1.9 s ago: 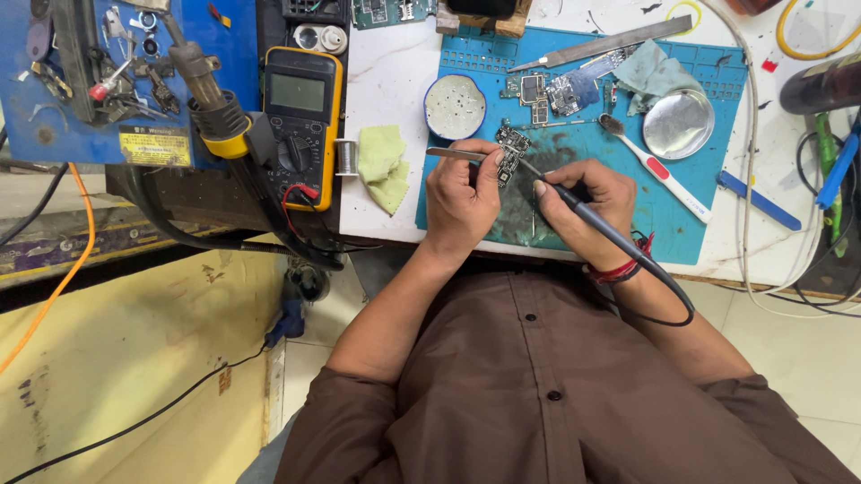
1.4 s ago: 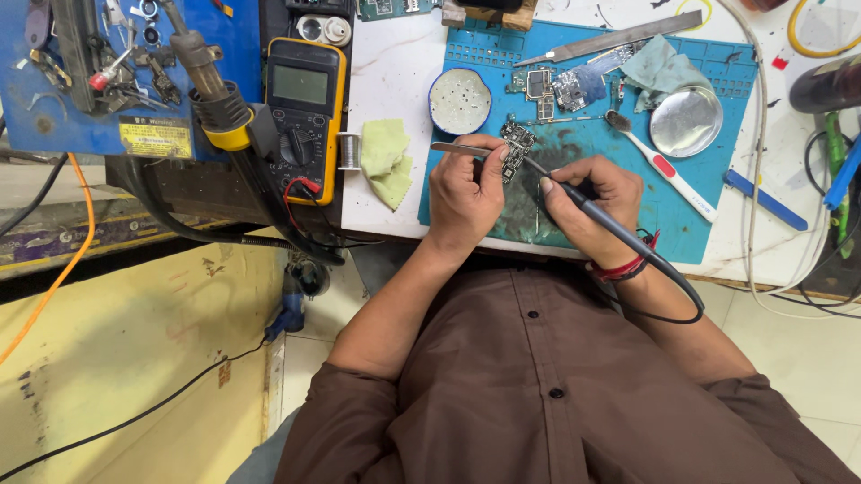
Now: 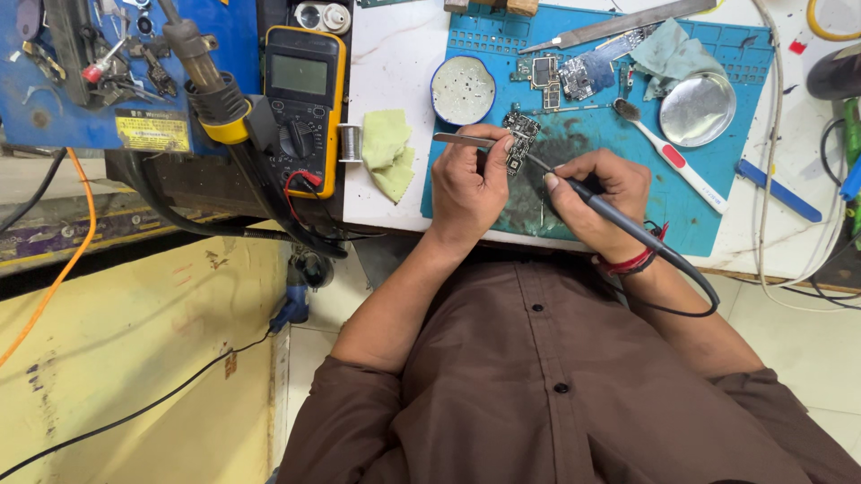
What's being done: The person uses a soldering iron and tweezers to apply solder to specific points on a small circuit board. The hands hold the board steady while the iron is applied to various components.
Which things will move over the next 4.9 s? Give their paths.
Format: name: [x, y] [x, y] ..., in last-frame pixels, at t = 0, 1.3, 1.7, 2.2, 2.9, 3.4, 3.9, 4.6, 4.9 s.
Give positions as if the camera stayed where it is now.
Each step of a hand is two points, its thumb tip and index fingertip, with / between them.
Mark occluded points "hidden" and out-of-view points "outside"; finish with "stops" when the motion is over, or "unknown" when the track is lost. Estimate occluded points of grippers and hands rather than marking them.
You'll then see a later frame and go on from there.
grey soldering iron: [595, 203] [597, 199] [565, 191] [594, 208] [588, 204] [588, 202] [589, 204] [592, 206] [607, 205]
right hand: [553, 177]/[563, 175] [557, 166]/[567, 161] [535, 154]/[534, 126] [559, 175]/[563, 160] [548, 170]/[560, 164] [549, 169]/[559, 165] [552, 170]/[562, 166] [555, 173]/[566, 171] [565, 171]/[575, 173]

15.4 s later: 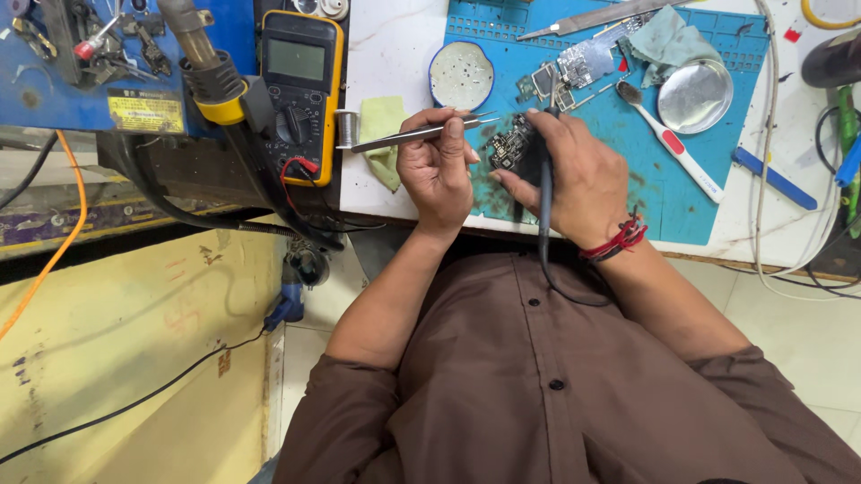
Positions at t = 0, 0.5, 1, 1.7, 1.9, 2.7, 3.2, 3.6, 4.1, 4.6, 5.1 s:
grey soldering iron: [548, 175] [551, 173] [588, 196] [581, 174] [590, 194] [579, 202] [578, 200] [579, 202] [578, 198] stops
metal tweezers: [420, 133] [428, 131] [455, 136] [453, 138] [455, 137] stops
left hand: [456, 127]/[448, 115] [470, 125]/[461, 114] [495, 134]/[487, 132] [496, 135]/[486, 131] [496, 134]/[488, 133] stops
right hand: [501, 175]/[532, 113] [513, 161]/[534, 111] [548, 165]/[561, 153] [553, 157]/[574, 120] [554, 163]/[564, 152] [539, 172]/[553, 166] [540, 170]/[554, 164] [539, 169]/[552, 166] [540, 168]/[551, 161] stops

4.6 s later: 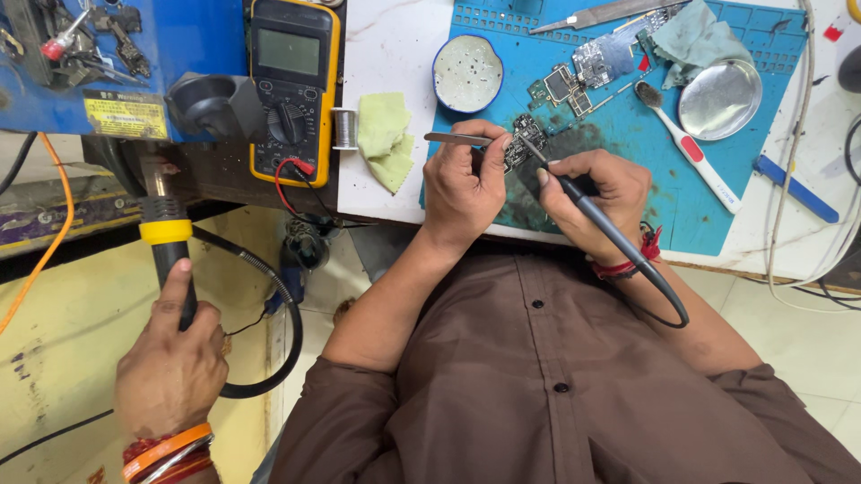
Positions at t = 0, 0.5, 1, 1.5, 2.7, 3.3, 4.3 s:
metal tweezers: [464, 138] [464, 138] [464, 140] [464, 140] [464, 141] [453, 141] [445, 143]

